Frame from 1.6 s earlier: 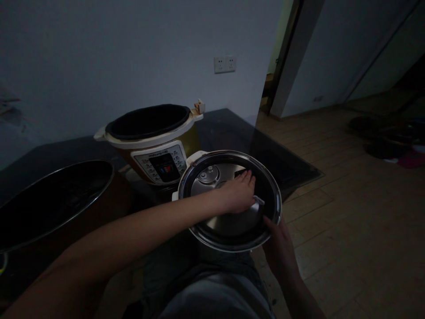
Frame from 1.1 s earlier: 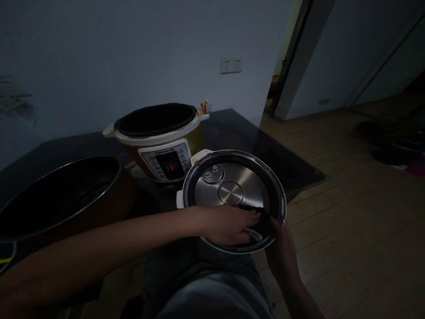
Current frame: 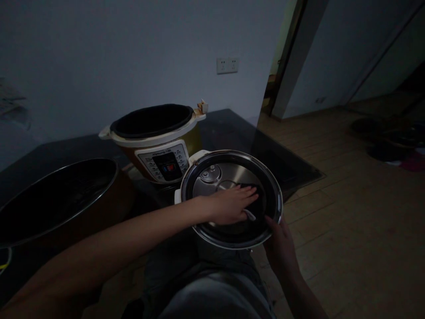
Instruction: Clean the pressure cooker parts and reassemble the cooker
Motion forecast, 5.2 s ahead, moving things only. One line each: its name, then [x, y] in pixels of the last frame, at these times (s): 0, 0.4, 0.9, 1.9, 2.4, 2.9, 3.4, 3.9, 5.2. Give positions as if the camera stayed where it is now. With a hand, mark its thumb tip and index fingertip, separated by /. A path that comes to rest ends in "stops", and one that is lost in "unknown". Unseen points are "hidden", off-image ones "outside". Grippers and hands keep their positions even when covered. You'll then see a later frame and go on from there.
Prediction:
dark cleaning cloth: [249, 203] [228, 215] [241, 193] [258, 199] [246, 224] [264, 226] [261, 234] [247, 256] [186, 207]
left hand: [248, 216]/[256, 194] [224, 234]/[231, 204] [236, 210]/[244, 186] [251, 209]/[260, 188] [238, 239]/[252, 227] [259, 235]/[273, 215] [252, 250]/[271, 226] [244, 279]/[259, 243] [175, 211]/[189, 213]
right hand: [265, 216]/[263, 203] [265, 215]/[264, 202] [263, 217]/[263, 202] [263, 219]/[263, 204] [264, 217]/[264, 202] [272, 214]/[262, 207] [272, 214]/[261, 207] [265, 217]/[261, 212] [264, 215]/[273, 196]

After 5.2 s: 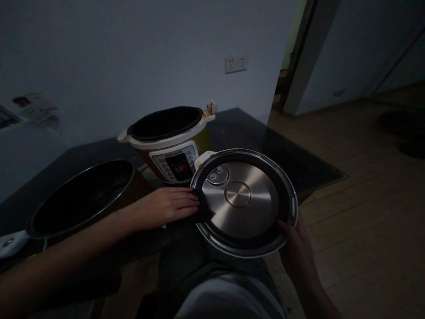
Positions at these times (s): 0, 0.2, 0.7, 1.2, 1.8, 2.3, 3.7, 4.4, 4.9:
dark cleaning cloth: [198, 207] [197, 187] [202, 176] [204, 228] [266, 245] [285, 207] [265, 160] [238, 149] [270, 161]
left hand: [187, 210]/[200, 213] [186, 189]/[198, 192] [198, 176]/[205, 180] [191, 227]/[208, 226] [254, 266]/[278, 250] [286, 209]/[293, 212] [279, 169]/[285, 162] [244, 152]/[247, 151] [276, 175]/[276, 176]
right hand: [278, 217]/[287, 198] [277, 218]/[287, 198] [277, 220]/[288, 200] [278, 217]/[286, 199] [292, 217]/[286, 198] [286, 221]/[287, 202] [282, 217]/[288, 200] stops

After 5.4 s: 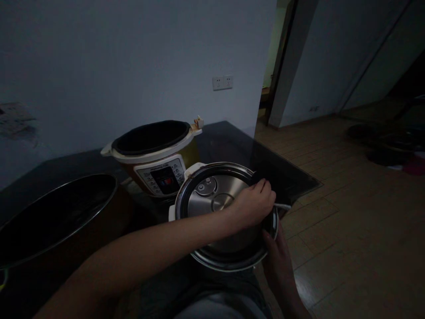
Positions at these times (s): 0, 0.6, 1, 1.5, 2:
dark cleaning cloth: [269, 191] [269, 189] [251, 176] [231, 171] [207, 175]
left hand: [269, 202]/[272, 194] [273, 196]/[274, 193] [252, 187]/[257, 185] [222, 175]/[234, 178] [204, 179]/[214, 175]

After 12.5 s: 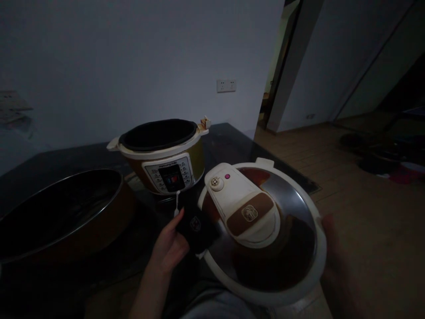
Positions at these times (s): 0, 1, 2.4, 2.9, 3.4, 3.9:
round pressure cooker lid: [260, 230] [247, 233] [248, 227] [244, 221] [249, 210] [257, 221]
dark cleaning cloth: [195, 226] [179, 182] [211, 193] [212, 218] [215, 216] [198, 179]
left hand: [189, 212]/[196, 208] [181, 182]/[179, 170] [209, 210]/[217, 181] [211, 244]/[219, 205] [217, 234]/[213, 201] [199, 182]/[205, 180]
right hand: [318, 218]/[289, 221] [297, 238]/[280, 235] [300, 234]/[284, 229] [293, 228]/[280, 223] [294, 225]/[278, 214] [317, 236]/[299, 224]

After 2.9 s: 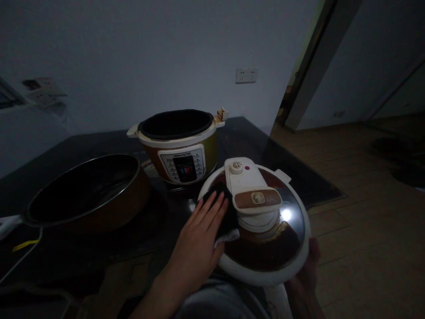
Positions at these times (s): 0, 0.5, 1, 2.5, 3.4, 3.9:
round pressure cooker lid: [254, 220] [261, 209] [269, 221] [256, 199] [254, 202] [252, 207]
dark cleaning cloth: [222, 213] [225, 211] [211, 172] hidden [222, 201] [221, 209]
left hand: [220, 238]/[231, 200] [226, 229]/[224, 196] [212, 175]/[217, 174] unknown
right hand: [310, 235]/[294, 227] [311, 231]/[293, 217] [338, 247]/[318, 232] [315, 220]/[289, 205] [301, 218]/[281, 202] [296, 218]/[278, 207]

